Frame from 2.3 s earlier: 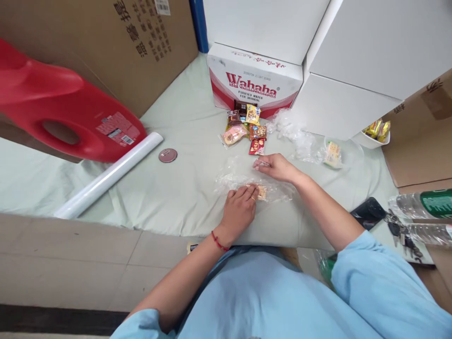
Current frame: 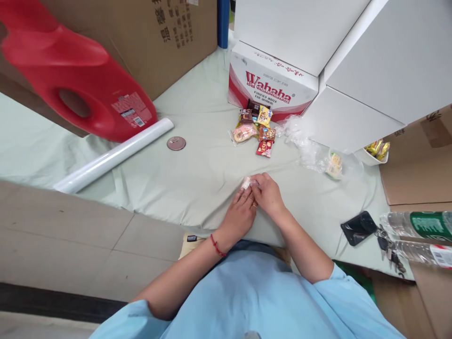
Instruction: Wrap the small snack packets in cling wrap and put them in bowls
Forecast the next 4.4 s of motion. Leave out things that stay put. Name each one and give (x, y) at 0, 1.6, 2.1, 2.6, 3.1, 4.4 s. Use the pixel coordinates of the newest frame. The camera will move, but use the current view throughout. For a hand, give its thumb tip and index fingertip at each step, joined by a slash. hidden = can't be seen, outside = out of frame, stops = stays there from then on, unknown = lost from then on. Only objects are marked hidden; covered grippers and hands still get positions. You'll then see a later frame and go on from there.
pale orange snack packet: (246, 184) (346, 157) (328, 158) stops
clear cling wrap sheet: (247, 185) (345, 159) (328, 159) stops
clear cling wrap sheet: (311, 154) (311, 154) (311, 154) (309, 151) (266, 194) (237, 196)
left hand: (253, 206)/(259, 198) (213, 198)/(217, 194) (213, 197)/(216, 195) (213, 199)/(217, 195) (246, 211)/(241, 196) (206, 189)/(202, 194)
right hand: (255, 184)/(250, 183) (351, 155)/(347, 151) (341, 151)/(334, 147) (299, 165)/(306, 157) (264, 218)/(254, 205) (275, 175)/(274, 177)

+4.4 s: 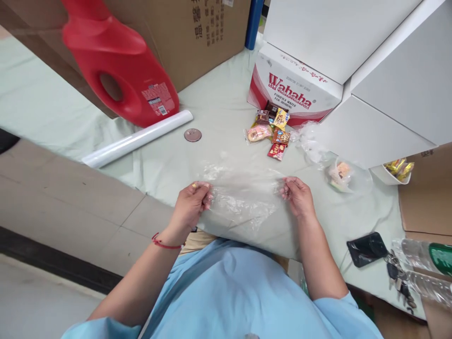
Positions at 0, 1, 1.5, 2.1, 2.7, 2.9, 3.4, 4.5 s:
clear cling wrap sheet: (244, 195) (263, 198) (261, 189) (260, 192) (267, 199) (266, 202) (263, 199) (271, 199)
left hand: (215, 183)/(210, 187) (230, 199)/(242, 184) (231, 193)/(241, 191) (212, 187)/(218, 190) (244, 178)/(235, 186) (237, 193)/(231, 194) (226, 187)/(233, 183) (247, 187)/(248, 180)
right hand: (284, 179)/(282, 181) (311, 217)/(310, 215) (264, 204)/(261, 193) (260, 200)/(262, 191) (241, 216)/(230, 210) (231, 231)/(221, 221) (241, 225)/(229, 217) (234, 228)/(224, 220)

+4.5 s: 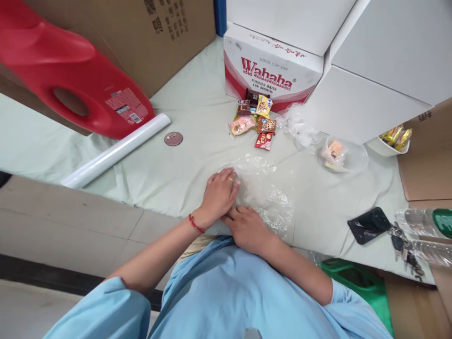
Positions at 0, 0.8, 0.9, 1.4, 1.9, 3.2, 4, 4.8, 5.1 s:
clear cling wrap sheet: (263, 191) (253, 192) (249, 193) (244, 191) (246, 194) hidden hidden hidden hidden
clear cling wrap sheet: hidden hidden hidden hidden (297, 130) (297, 130) (281, 178) (250, 198) (250, 206)
left hand: (238, 183)/(239, 175) (233, 189)/(232, 170) (233, 189)/(233, 170) (231, 185)/(227, 165) (230, 183)/(225, 163) (225, 185)/(225, 168) (221, 185)/(221, 173) (220, 178)/(218, 185) (223, 185)/(220, 189)
right hand: (230, 225)/(220, 219) (273, 204)/(271, 187) (278, 197)/(275, 183) (269, 181)/(272, 164) (278, 197)/(283, 180) unknown

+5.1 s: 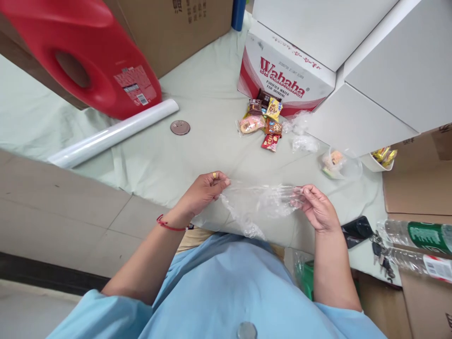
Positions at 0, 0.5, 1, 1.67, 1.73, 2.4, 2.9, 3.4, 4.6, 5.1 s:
clear cling wrap sheet: (259, 204) (258, 189) (262, 183) (246, 187) (248, 184) (258, 199) (257, 197) (268, 193) (255, 186) (258, 186)
left hand: (234, 181)/(227, 185) (222, 178)/(215, 190) (231, 176)/(226, 177) (227, 181)/(225, 181) (225, 180)/(224, 181) (221, 178)/(219, 175) (229, 169)/(227, 171) (237, 179)/(237, 174) (228, 204)/(225, 206) (219, 187)/(227, 188)
right hand: (304, 190)/(303, 194) (297, 184)/(298, 189) (309, 188)/(310, 186) (266, 191)/(260, 177) (274, 188)/(265, 178) (284, 230)/(275, 221) (291, 227)/(283, 220) (298, 225)/(293, 221) (245, 208)/(237, 204) (227, 221)/(217, 210)

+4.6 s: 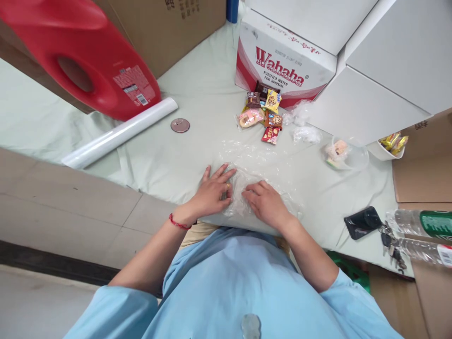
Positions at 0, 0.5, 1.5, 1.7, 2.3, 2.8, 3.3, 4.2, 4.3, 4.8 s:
clear cling wrap sheet: (256, 179) (257, 179) (255, 185) (255, 185) (255, 183) (254, 186) (255, 189) hidden hidden hidden
clear cling wrap sheet: (307, 136) (307, 136) (307, 136) (307, 136) (307, 136) (307, 136) (307, 136) (303, 135) (300, 133) (268, 177)
left hand: (230, 198)/(228, 200) (219, 181)/(228, 181) (244, 179)/(239, 160) (239, 174)/(238, 162) (240, 165)/(235, 152) (242, 166)/(239, 149) (225, 164)/(220, 146) (223, 167)/(226, 168) (222, 166)/(225, 168) (268, 196)/(254, 171)
right hand: (247, 201)/(239, 197) (230, 214)/(220, 204) (270, 172)/(274, 160) (271, 171)/(275, 159) (277, 169)/(276, 160) (274, 175)/(279, 161) (294, 196)/(287, 194) (309, 148)/(306, 139) (301, 138)/(298, 134) (278, 168)/(282, 172)

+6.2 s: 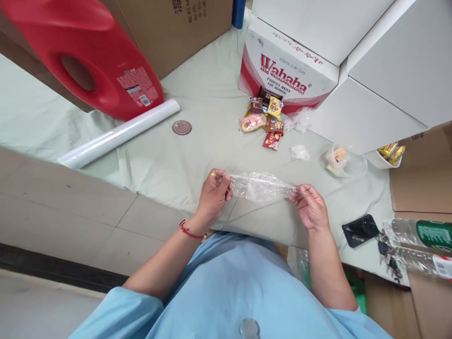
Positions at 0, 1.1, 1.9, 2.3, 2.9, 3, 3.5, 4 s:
left hand: (234, 174)/(224, 177) (224, 168)/(212, 161) (239, 174)/(237, 179) (235, 181)/(227, 183) (223, 172)/(224, 174) (241, 180)/(241, 185) (246, 193)/(248, 181) (246, 192)/(246, 178)
right hand: (301, 186)/(300, 189) (299, 187)/(300, 191) (298, 191)/(297, 196) (299, 187)/(298, 193) (295, 189)/(293, 189) (292, 191)/(290, 191) (297, 172)/(294, 173) (275, 160)/(274, 162)

